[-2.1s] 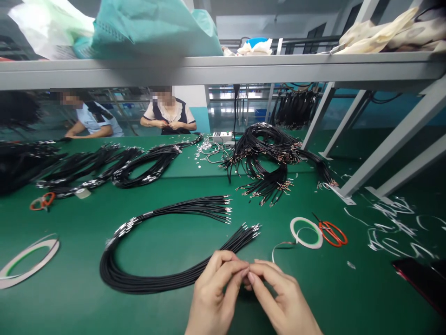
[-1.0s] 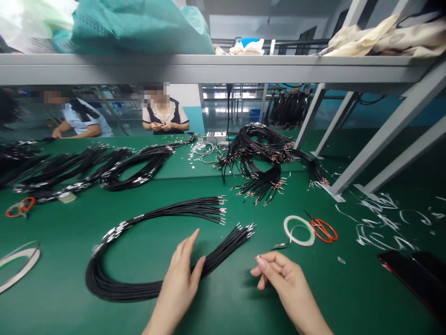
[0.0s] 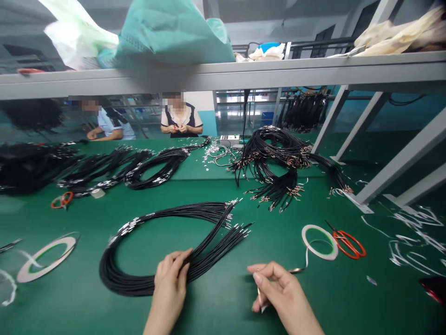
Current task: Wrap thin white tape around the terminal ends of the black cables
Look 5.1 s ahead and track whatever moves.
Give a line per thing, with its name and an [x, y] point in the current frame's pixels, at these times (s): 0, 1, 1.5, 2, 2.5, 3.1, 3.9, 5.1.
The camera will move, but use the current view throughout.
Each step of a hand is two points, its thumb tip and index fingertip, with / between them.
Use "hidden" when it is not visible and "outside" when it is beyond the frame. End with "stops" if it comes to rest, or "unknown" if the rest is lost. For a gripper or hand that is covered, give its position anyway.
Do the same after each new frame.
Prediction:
strip of thin white tape: [260, 296] [254, 287] [254, 287] [254, 294] [255, 293] [259, 310] [256, 294] hidden
left hand: [190, 264]/[193, 253] [260, 296]/[260, 306] [247, 294]/[258, 283] [244, 294]/[257, 293] [245, 292]/[254, 295] [248, 290]/[254, 296] [251, 290]/[256, 287] [209, 263]/[209, 262]
right hand: [258, 274]/[259, 286] [253, 294]/[247, 288] [258, 292]/[251, 296] [256, 297]/[249, 265] [257, 297]/[243, 286] [262, 286]/[249, 281] [257, 296]/[251, 290] [274, 271]/[271, 276]

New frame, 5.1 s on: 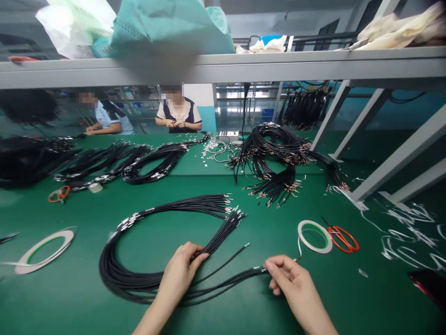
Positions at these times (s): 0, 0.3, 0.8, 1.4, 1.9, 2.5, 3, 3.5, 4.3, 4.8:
strip of thin white tape: hidden hidden hidden [283, 317] [264, 300] [264, 301] [268, 299] [283, 307] [259, 273] [258, 277]
single black cable: hidden hidden [170, 303] [173, 311] [175, 303] [174, 306] [174, 309] [178, 305] stops
left hand: [206, 256]/[206, 255] [228, 283]/[227, 285] [227, 279]/[227, 279] [244, 298]/[248, 298] [251, 277]/[251, 293] [250, 281]/[246, 314] [252, 285]/[255, 298] [254, 276]/[259, 271] [247, 281]/[252, 268] [244, 286]/[259, 269]
right hand: [269, 263]/[266, 268] [271, 265]/[269, 271] [274, 270]/[271, 278] [270, 271]/[268, 278] [264, 255]/[265, 250] [254, 274]/[260, 250] [253, 269]/[258, 250] [274, 266]/[269, 262] [258, 271]/[256, 283] [259, 270]/[257, 282]

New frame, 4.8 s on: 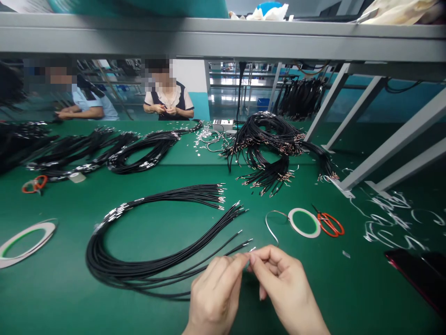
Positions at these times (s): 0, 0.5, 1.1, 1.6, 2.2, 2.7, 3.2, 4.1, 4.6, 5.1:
strip of thin white tape: [249, 262] [244, 258] [241, 259] [242, 260] [243, 257] [244, 257] [245, 257] [243, 256] [242, 255] [240, 258]
left hand: [236, 272]/[250, 256] [237, 264]/[244, 252] [236, 262]/[239, 250] [233, 265]/[237, 251] [234, 268]/[243, 252] [234, 270]/[244, 251] [235, 269]/[246, 250] [236, 266]/[243, 252] [241, 252]/[243, 250] [238, 245]/[239, 251]
right hand: [250, 256]/[248, 267] [246, 258]/[241, 258] [243, 257]/[242, 266] [245, 258]/[243, 264] [245, 257]/[245, 266] [246, 258]/[247, 266] [247, 257]/[247, 265] [245, 256]/[244, 263] [244, 254]/[242, 260] [241, 255]/[239, 264]

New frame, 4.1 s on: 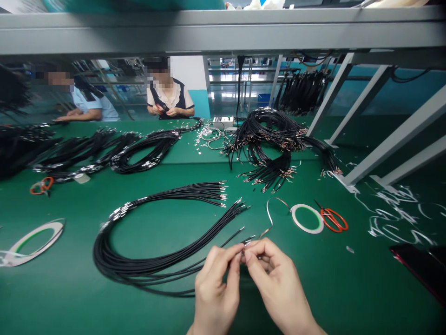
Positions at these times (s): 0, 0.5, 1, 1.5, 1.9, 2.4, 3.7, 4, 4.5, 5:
single black cable: [171, 293] [169, 292] [170, 289] [170, 292] [169, 291] [169, 290] [168, 294] [162, 299] stops
left hand: [238, 262]/[245, 248] [243, 248]/[244, 247] [240, 242]/[241, 247] [243, 250]/[240, 247] [242, 248]/[239, 250] [240, 250]/[240, 259] [240, 251]/[239, 267] [243, 254]/[239, 264] [242, 251]/[237, 259] [240, 251]/[237, 263]
right hand: [247, 252]/[246, 259] [245, 250]/[243, 257] [243, 252]/[241, 260] [243, 252]/[242, 260] [244, 251]/[241, 261] [244, 252]/[240, 262] [242, 251]/[238, 257] [242, 250]/[238, 257] [241, 251]/[240, 259] [241, 252]/[237, 252]

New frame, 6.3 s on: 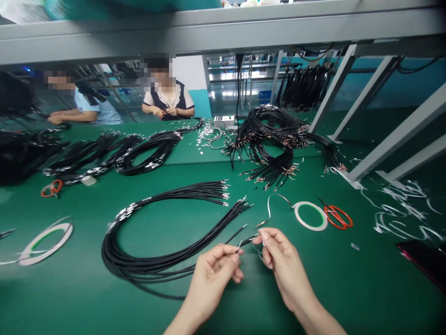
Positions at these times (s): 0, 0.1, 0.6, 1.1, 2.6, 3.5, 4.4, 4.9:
strip of thin white tape: [260, 252] [262, 252] [255, 246] [261, 240] [259, 267] [273, 251] [252, 252] [255, 255]
single black cable: [167, 297] [170, 299] [172, 300] [189, 294] [179, 301] stops
single black cable: [183, 274] [183, 274] [183, 274] [183, 274] [183, 274] [188, 275] [175, 288] [179, 287]
left hand: [243, 256]/[244, 257] [245, 258]/[245, 257] [248, 261]/[247, 264] [269, 310]/[271, 298] [253, 246]/[254, 247] [243, 242]/[249, 245] [241, 250]/[243, 260] [243, 256]/[246, 258]
right hand: [263, 233]/[258, 236] [265, 233]/[261, 237] [248, 247]/[254, 238] [266, 238]/[259, 232] [259, 251]/[250, 242] [281, 235]/[280, 234] [246, 249]/[250, 233] [249, 244]/[251, 233]

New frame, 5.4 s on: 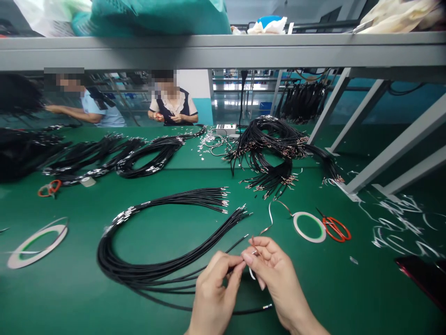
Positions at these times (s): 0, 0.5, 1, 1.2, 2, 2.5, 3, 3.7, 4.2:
strip of thin white tape: [252, 269] [255, 278] [251, 280] [252, 281] [252, 281] [252, 280] [251, 280] [252, 267] [254, 278]
left hand: [242, 267]/[247, 266] [242, 263]/[246, 256] [239, 267]/[245, 259] [239, 268]/[246, 261] [238, 271]/[250, 256] [240, 268]/[249, 255] [246, 263]/[247, 258] [244, 261]/[238, 259] [242, 262]/[237, 251]
right hand: [250, 251]/[252, 241] [254, 259]/[251, 265] [248, 257]/[250, 270] [247, 255]/[251, 269] [247, 254]/[252, 269] [248, 255]/[250, 270] [246, 258]/[247, 271] [248, 250]/[252, 247] [257, 258]/[253, 262]

